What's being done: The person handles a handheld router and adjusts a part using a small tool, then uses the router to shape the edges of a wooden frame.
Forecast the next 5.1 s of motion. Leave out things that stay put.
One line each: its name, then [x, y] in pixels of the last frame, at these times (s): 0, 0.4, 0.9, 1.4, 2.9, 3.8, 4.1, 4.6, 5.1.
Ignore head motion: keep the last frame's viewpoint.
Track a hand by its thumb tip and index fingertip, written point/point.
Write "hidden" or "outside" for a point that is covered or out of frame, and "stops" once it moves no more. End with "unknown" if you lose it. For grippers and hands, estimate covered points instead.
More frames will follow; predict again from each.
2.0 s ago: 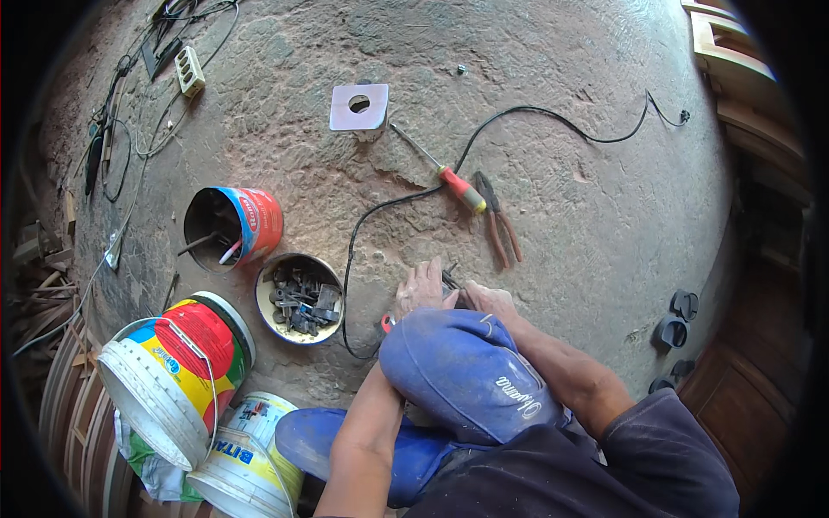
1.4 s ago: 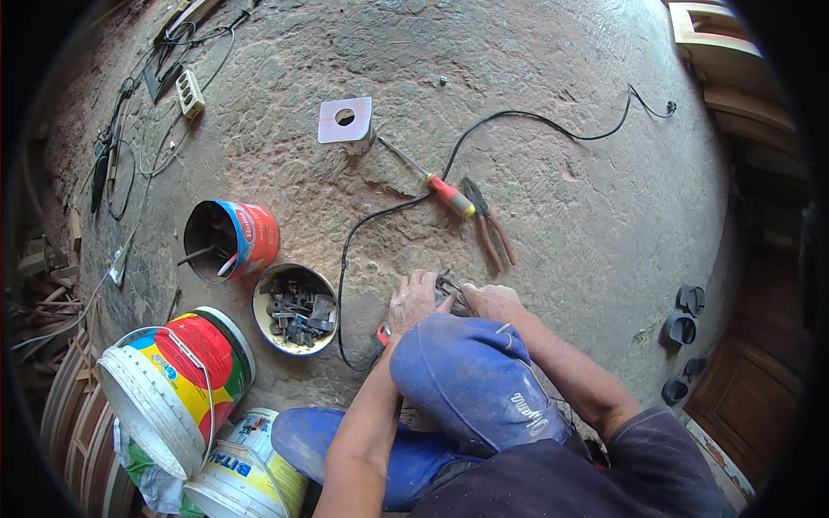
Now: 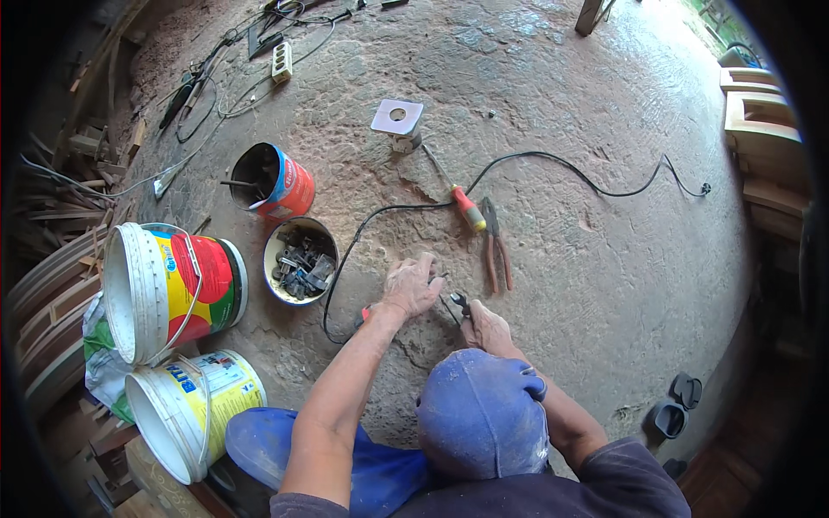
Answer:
silver and red handheld router: [391, 303] [391, 309] [399, 310] [397, 311] [401, 276] [394, 285] stops
dark open-end wrench: [464, 308] [449, 313] [441, 312] [468, 322] [491, 335] [489, 333] [486, 336] [506, 306] [498, 261]
thin gray wrench: [448, 310] [435, 299] [438, 311] [441, 323] [475, 314] [457, 331] [471, 329] stops
dark metal router bit: hidden hidden [436, 278] [441, 276] [463, 272] [467, 272] [467, 272] [467, 272] [472, 266]
left hand: [440, 282]/[432, 265] [439, 269]/[437, 263] [435, 283]/[428, 260] [439, 282]/[430, 262] [422, 282]/[432, 249] [440, 308]/[443, 299] [443, 306]/[446, 295] [462, 288]/[458, 279] [480, 257]/[493, 258]
right hand: [462, 319]/[470, 313] [449, 324]/[460, 319] [451, 304]/[456, 302] [452, 266]/[449, 277] [490, 310]/[498, 297] [496, 327]/[500, 316] [497, 353]/[504, 347] [502, 317]/[506, 313] [504, 286]/[508, 261]

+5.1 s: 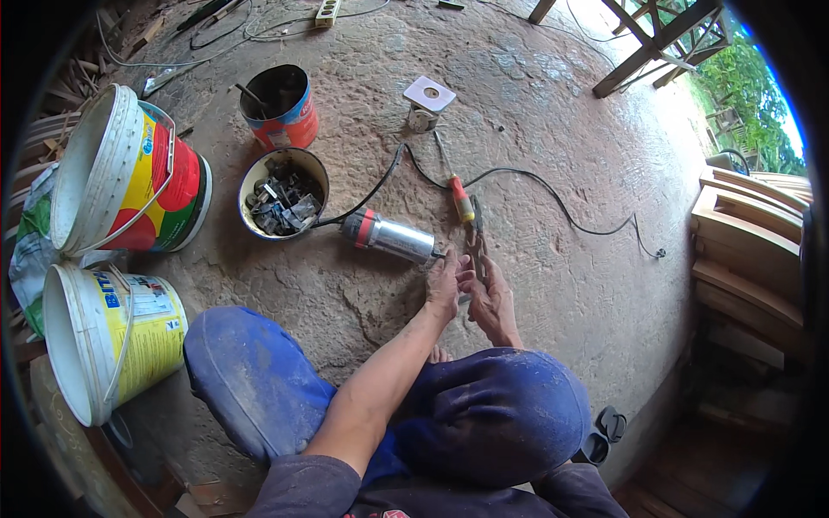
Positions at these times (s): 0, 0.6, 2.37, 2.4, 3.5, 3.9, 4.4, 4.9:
dark open-end wrench: [475, 255] [461, 251] [469, 246] [463, 244] [475, 245] [480, 301] [450, 310] [450, 310]
dark metal router bit: [442, 256] [456, 254] [458, 257] [452, 257] [454, 259] [438, 262] [301, 232] [42, 184]
left hand: [454, 250]/[463, 256] [461, 253]/[472, 258] [468, 253]/[477, 260] [464, 252]/[474, 258] [471, 259]/[482, 266] [444, 267]/[445, 278] [247, 161]/[243, 174] [51, 190]/[76, 167]
right hand: [476, 279]/[483, 258] [466, 275]/[468, 253] [472, 269]/[476, 251] [470, 268]/[473, 251] [483, 268]/[483, 250] [487, 318]/[484, 318] [343, 169]/[338, 165] [302, 219]/[295, 208]

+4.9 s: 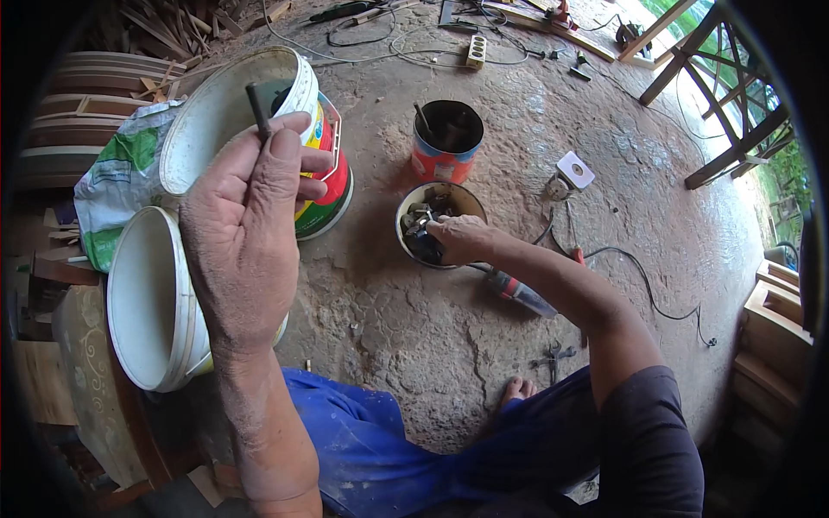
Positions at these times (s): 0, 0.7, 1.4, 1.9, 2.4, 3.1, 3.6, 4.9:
dark metal router bit: [258, 110] [274, 111] [305, 115] [321, 109] [327, 108] [332, 111] [333, 116] [354, 122]
left hand: [288, 128]/[312, 121] [303, 128]/[321, 119] [329, 128]/[337, 119] [341, 126]/[346, 116] [344, 128]/[348, 114] [347, 133]/[350, 116] [344, 139]/[343, 121] [359, 144]/[350, 128]
right hand: [445, 251]/[438, 239] [465, 191]/[454, 187] [446, 205]/[432, 196] [462, 220]/[462, 218] [455, 209]/[453, 207] [436, 238]/[419, 228] [450, 233]/[437, 235] [434, 236]/[417, 227]

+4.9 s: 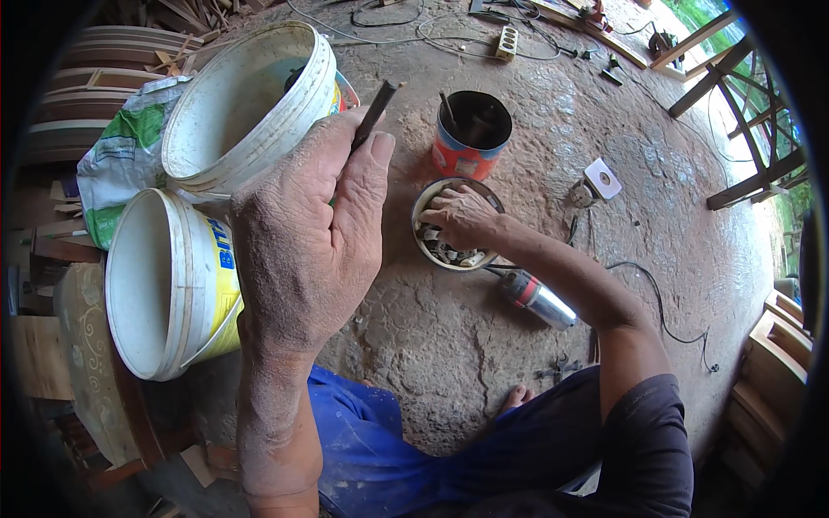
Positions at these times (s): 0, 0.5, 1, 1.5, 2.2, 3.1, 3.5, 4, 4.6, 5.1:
silver and red handheld router: [539, 299] [539, 299] [539, 299] [539, 299] [539, 299] [539, 299] [540, 300] [520, 294] [511, 320] [513, 322]
small router bit with cutter head: hidden hidden hidden hidden hidden [541, 208] [600, 305] [559, 320] [558, 329] [556, 330]
left hand: [377, 141]/[368, 119] [378, 141]/[361, 122] [372, 145]/[355, 127] [361, 145]/[347, 122] [370, 144]/[358, 137] [443, 236]/[433, 224] [524, 284]/[535, 254] [532, 329]/[562, 301] [533, 343]/[553, 319] [537, 344]/[555, 320]
right hand: [448, 234]/[432, 223] [487, 231]/[471, 229] [454, 241]/[438, 235] [449, 222]/[436, 218] [451, 207]/[451, 208] [556, 191]/[545, 195] [607, 302]/[602, 288] [566, 330]/[565, 319] [566, 330]/[561, 317] [560, 334]/[562, 321]

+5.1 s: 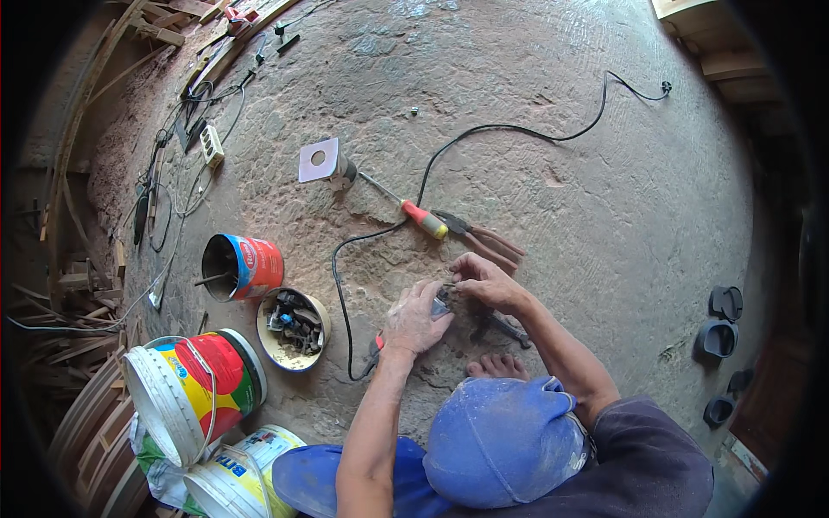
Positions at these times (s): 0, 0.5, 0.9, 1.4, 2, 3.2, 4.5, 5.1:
right hand: [458, 286]/[452, 270] [452, 270]/[449, 270] [451, 270]/[452, 276] [462, 279]/[454, 274] [460, 281]/[454, 277] [457, 281]/[451, 276] [458, 277]/[452, 276] [495, 282]/[494, 275]

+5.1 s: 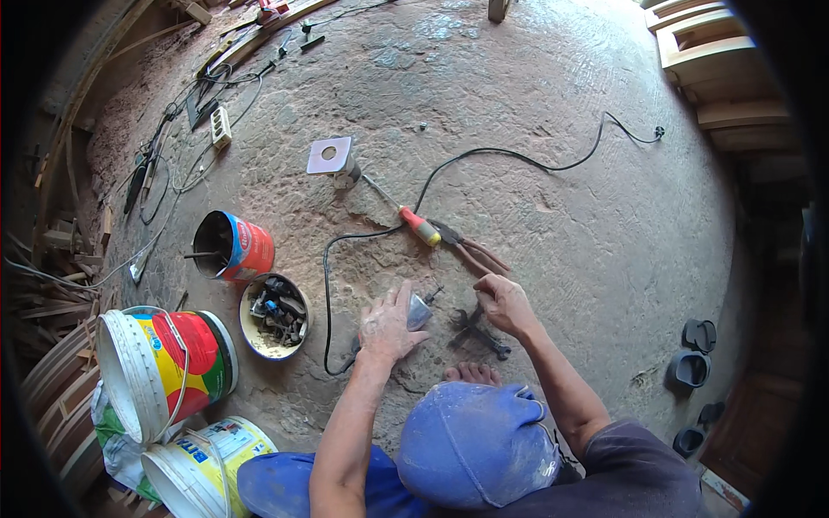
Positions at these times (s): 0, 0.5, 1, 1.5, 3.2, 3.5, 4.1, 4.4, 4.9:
dark open-end wrench: [486, 338] [485, 328] [548, 313] [514, 292] [454, 347] [401, 276] [392, 260] [399, 284] [399, 283]
thin gray wrench: [466, 328] [466, 328] [480, 318] [485, 315] [440, 318] [435, 309] [429, 294] hidden hidden
left hand: [425, 334]/[409, 284] [433, 323]/[431, 292] [479, 328]/[486, 319] [476, 327]/[480, 299] [423, 323]/[405, 285] [422, 323]/[406, 295] [421, 329]/[405, 289] [419, 331]/[411, 281] [417, 332]/[411, 282]
right hand: [479, 295]/[479, 288] [491, 351]/[496, 345] [510, 336]/[512, 324] [499, 303]/[498, 295] [454, 362]/[450, 338] [406, 288]/[406, 271] [396, 261]/[398, 251] [426, 275]/[419, 263] [444, 303]/[437, 300]

